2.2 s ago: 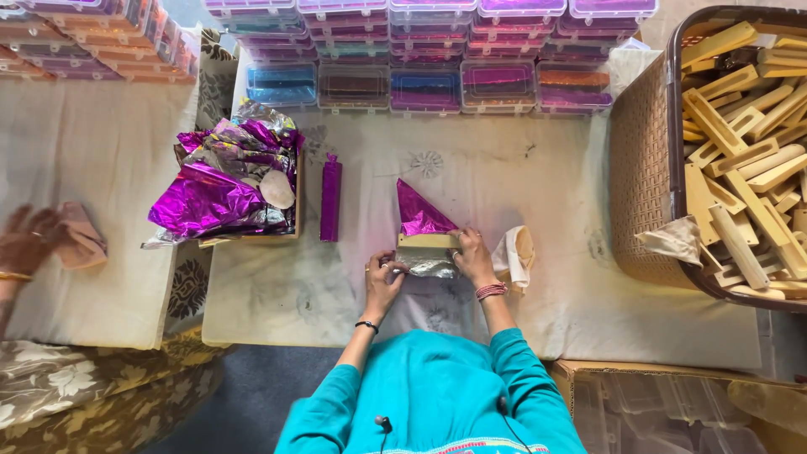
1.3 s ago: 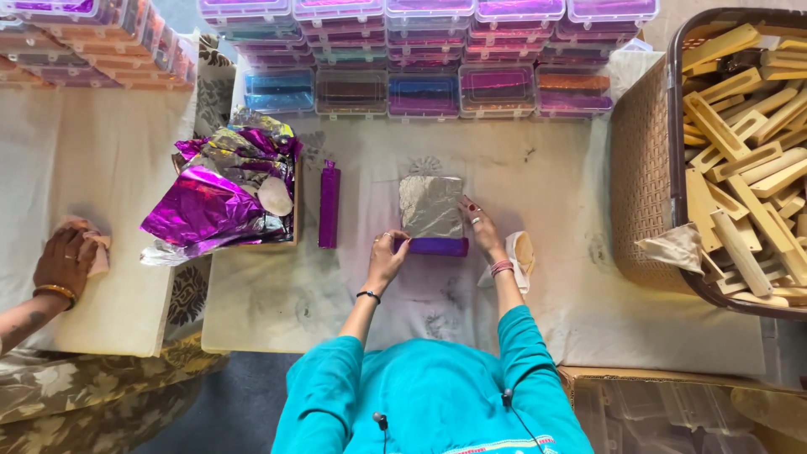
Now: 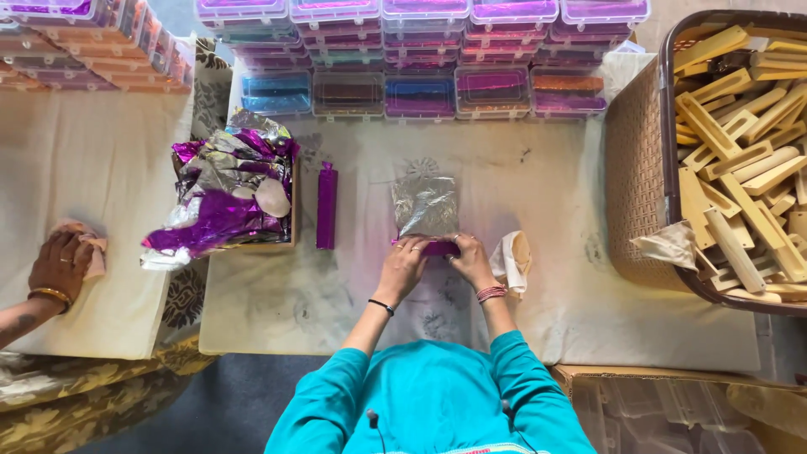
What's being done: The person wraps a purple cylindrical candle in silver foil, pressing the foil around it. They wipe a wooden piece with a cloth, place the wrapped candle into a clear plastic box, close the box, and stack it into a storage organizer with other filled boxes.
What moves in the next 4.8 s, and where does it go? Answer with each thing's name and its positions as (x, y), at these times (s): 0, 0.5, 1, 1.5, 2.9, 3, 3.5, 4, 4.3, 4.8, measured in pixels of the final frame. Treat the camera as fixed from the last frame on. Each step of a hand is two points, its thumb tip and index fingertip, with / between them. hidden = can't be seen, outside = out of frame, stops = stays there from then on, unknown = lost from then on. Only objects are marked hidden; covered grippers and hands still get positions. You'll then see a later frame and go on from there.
purple and silver foil sheet: (425, 214) (426, 222) (425, 226) (424, 230) (427, 230) (425, 231) (425, 228) (426, 232) (424, 233) (431, 241)
left hand: (421, 256)/(425, 240) (424, 261)/(422, 246) (421, 266)/(416, 244) (420, 263)/(415, 245) (414, 265)/(405, 244) (412, 265)/(404, 245) (419, 268)/(417, 242) (419, 266)/(424, 247) stops
right hand: (448, 255)/(441, 238) (449, 261)/(442, 243) (447, 262)/(444, 244) (448, 261)/(446, 244) (445, 253)/(448, 241) (444, 255)/(450, 241) (447, 263)/(449, 241) (441, 233)/(460, 214) (446, 232)/(449, 225) (444, 261)/(449, 235)

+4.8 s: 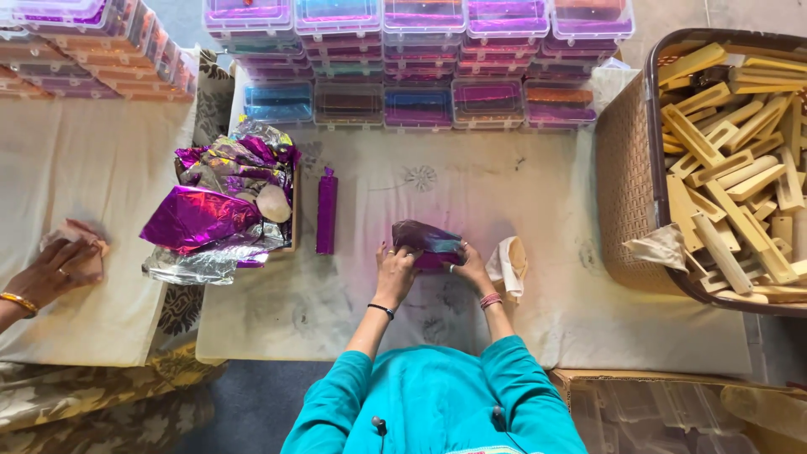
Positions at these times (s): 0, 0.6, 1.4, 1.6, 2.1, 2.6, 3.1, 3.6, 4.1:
purple and silver foil sheet: (429, 245) (427, 245) (424, 260) (428, 253) (422, 254) (422, 254) (424, 257) (425, 262) (428, 262)
left hand: (418, 269)/(422, 251) (418, 258)/(389, 236) (397, 250)/(399, 250) (398, 251)/(400, 255) (403, 261)/(404, 257) (402, 258)/(402, 254) (399, 255)/(403, 255) (400, 263)/(404, 258) (401, 261)/(403, 256)

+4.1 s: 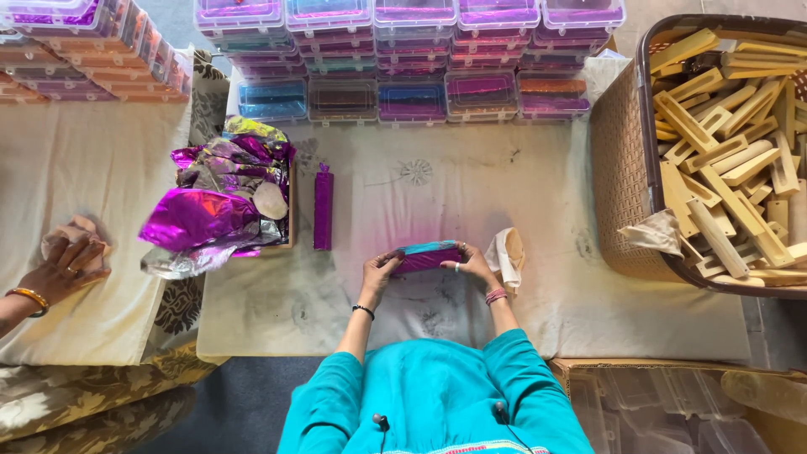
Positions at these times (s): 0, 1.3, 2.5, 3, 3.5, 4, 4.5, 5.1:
purple and silver foil sheet: (426, 257) (421, 258) (383, 223) (368, 221) (368, 220) (355, 215) (348, 215) (345, 214)
clear plastic box with hinged lid: hidden hidden hidden outside (603, 375) (500, 237) (446, 240) (426, 236)
left hand: (398, 257)/(401, 252) (403, 261)/(404, 254) (373, 246)/(372, 243) (360, 243)/(360, 243) (360, 241)/(359, 243) (353, 234)/(348, 236) (346, 233)/(328, 249) (416, 254)/(400, 249)
right hand: (442, 261)/(441, 247) (446, 256)/(443, 248) (591, 283)/(614, 273) outside unknown

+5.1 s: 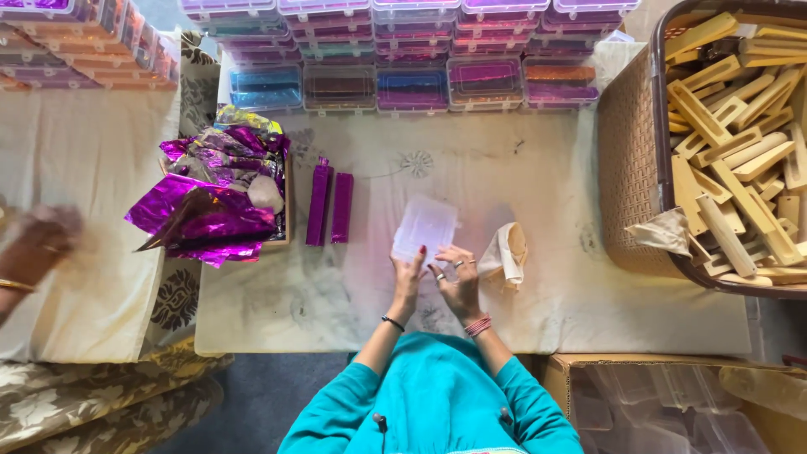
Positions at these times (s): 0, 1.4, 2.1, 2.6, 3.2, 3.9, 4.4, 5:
clear plastic box with hinged lid: (425, 232) (419, 243) (422, 243) (421, 258) (426, 246) (440, 249) (429, 256) (424, 258)
white wiping cloth: (506, 255) (506, 255) (506, 255) (506, 255) (495, 221) (409, 229) (429, 222) (447, 223)
left hand: (414, 250)/(399, 244) (389, 249)/(397, 235) (433, 272)/(376, 227) (393, 258)/(385, 238) (390, 236)/(392, 222) (405, 242)/(404, 231) (401, 236)/(399, 229) (403, 236)/(394, 225)
right hand: (433, 265)/(440, 257) (440, 281)/(430, 273) (437, 272)/(440, 267) (427, 273)/(432, 266) (501, 232)/(503, 215) (412, 255)/(407, 239) (435, 247)/(423, 226) (444, 253)/(436, 229)

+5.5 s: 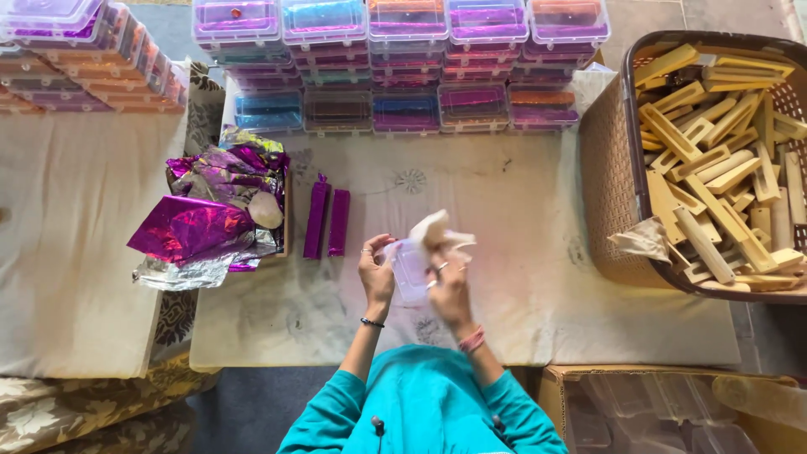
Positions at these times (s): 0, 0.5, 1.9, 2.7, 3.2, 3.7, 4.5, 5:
clear plastic box with hinged lid: (414, 269) (410, 253) (426, 240) (440, 254) (437, 251) (425, 249) (444, 257) (433, 292)
white wiping cloth: (439, 235) (416, 258) (446, 255) (424, 257) (445, 263) (414, 297) (447, 232) (462, 234)
left hand: (399, 249)/(390, 237) (376, 240)/(369, 234) (387, 245)/(402, 247) (395, 244)/(410, 249) (396, 246)/(406, 246) (388, 250)/(398, 249) (414, 259)/(422, 251) (425, 267)/(431, 255)
right hand: (430, 271)/(427, 249) (424, 284)/(420, 272) (433, 280)/(427, 263) (420, 287)/(414, 273) (427, 279)/(435, 266) (406, 308)/(402, 305) (440, 259)/(440, 234) (452, 254)/(450, 233)

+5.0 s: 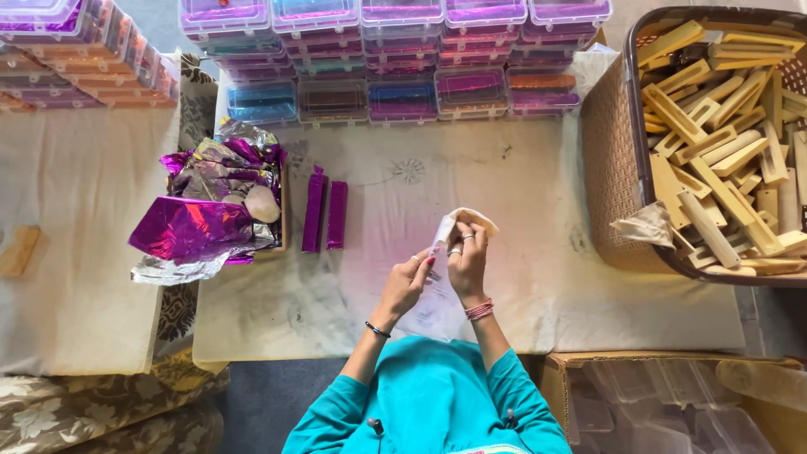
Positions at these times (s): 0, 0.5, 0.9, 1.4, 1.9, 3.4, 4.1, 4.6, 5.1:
clear plastic box with hinged lid: (435, 284) (430, 244) (426, 226) (434, 254) (411, 255) (390, 250) (379, 236) (417, 244) (424, 228)
white wiping cloth: (464, 226) (455, 241) (447, 255) (493, 240) (427, 238) (437, 228) (502, 244) stops
left hand: (427, 259)/(433, 247) (405, 248)/(410, 233) (419, 258)/(425, 234) (395, 252)/(402, 248) (382, 241)/(397, 247) (337, 246)/(370, 234) (400, 239)/(400, 233) (463, 240)/(454, 256) (393, 229)/(371, 214)
right hand: (455, 246)/(452, 224) (444, 255)/(445, 240) (434, 254)/(442, 246) (504, 239)/(495, 250) (410, 273)/(409, 259) (422, 271)/(416, 255) (503, 246)/(530, 231) (452, 255)/(442, 245) (454, 231)/(455, 232)

